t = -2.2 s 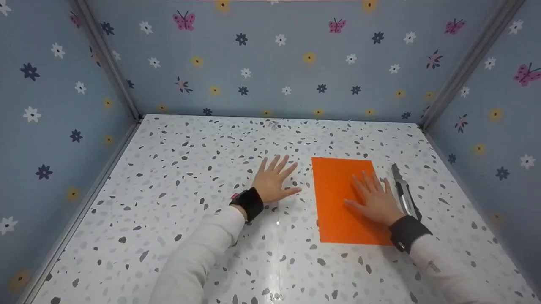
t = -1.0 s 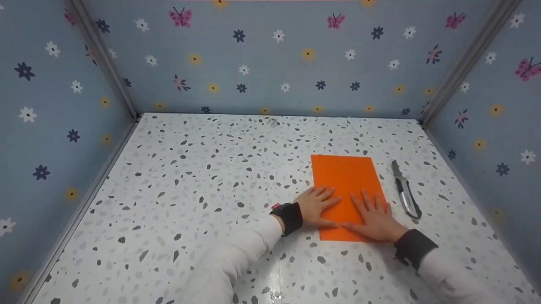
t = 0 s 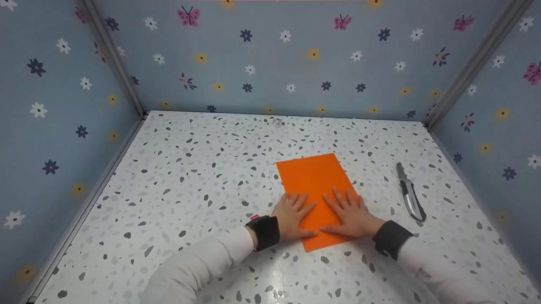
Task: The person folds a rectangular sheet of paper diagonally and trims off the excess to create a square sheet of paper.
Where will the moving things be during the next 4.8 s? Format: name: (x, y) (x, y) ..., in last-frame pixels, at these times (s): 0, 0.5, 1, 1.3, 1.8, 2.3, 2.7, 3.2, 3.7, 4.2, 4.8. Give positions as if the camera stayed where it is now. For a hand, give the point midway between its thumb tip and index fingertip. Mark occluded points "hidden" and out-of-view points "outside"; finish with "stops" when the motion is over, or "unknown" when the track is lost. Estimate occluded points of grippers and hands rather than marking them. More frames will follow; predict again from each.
orange sheet of paper: (320, 198) (303, 197) (296, 196) stops
left hand: (311, 214) (296, 215) (287, 213) (285, 211) unknown

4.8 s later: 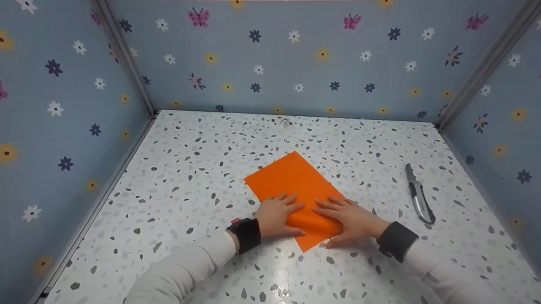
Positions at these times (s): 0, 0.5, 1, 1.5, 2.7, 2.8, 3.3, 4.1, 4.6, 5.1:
orange sheet of paper: (300, 197) (301, 197) (300, 197) (301, 198) (297, 187) (297, 187) stops
left hand: (300, 214) (299, 213) (294, 215) (290, 210) (288, 205) (288, 204) (290, 196) (298, 182) stops
right hand: (311, 222) (312, 219) (312, 218) (311, 220) (321, 211) (322, 210) (323, 205) (324, 188) (323, 185) (319, 186)

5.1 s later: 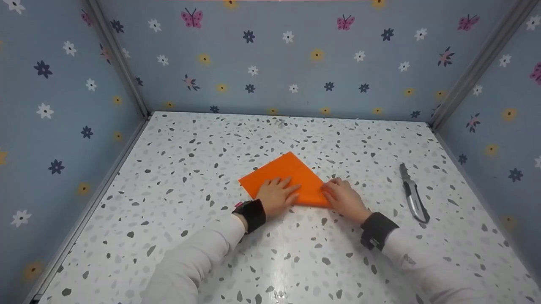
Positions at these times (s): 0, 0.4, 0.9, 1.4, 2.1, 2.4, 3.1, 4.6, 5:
right hand: (315, 187) (297, 196) unknown

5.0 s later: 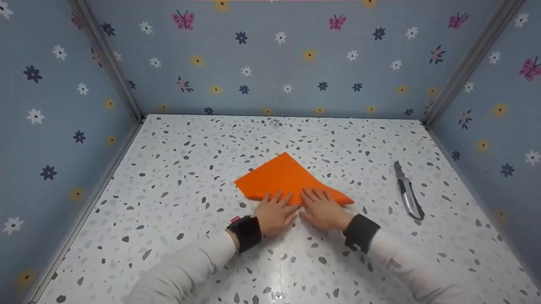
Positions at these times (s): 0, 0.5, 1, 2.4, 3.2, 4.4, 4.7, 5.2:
right hand: (294, 198) (296, 209) (297, 210) (335, 214) (341, 216) (308, 213) (299, 209) (297, 212)

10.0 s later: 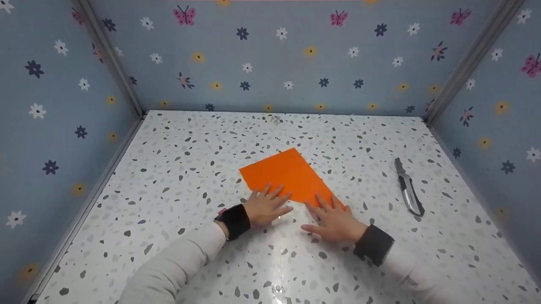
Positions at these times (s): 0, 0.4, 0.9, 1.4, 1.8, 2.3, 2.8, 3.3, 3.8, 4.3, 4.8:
left hand: (285, 197) (276, 185) (274, 180) (275, 183) stops
right hand: (297, 209) (291, 219) (284, 226) (291, 217) (299, 195) (304, 187) (303, 196) unknown

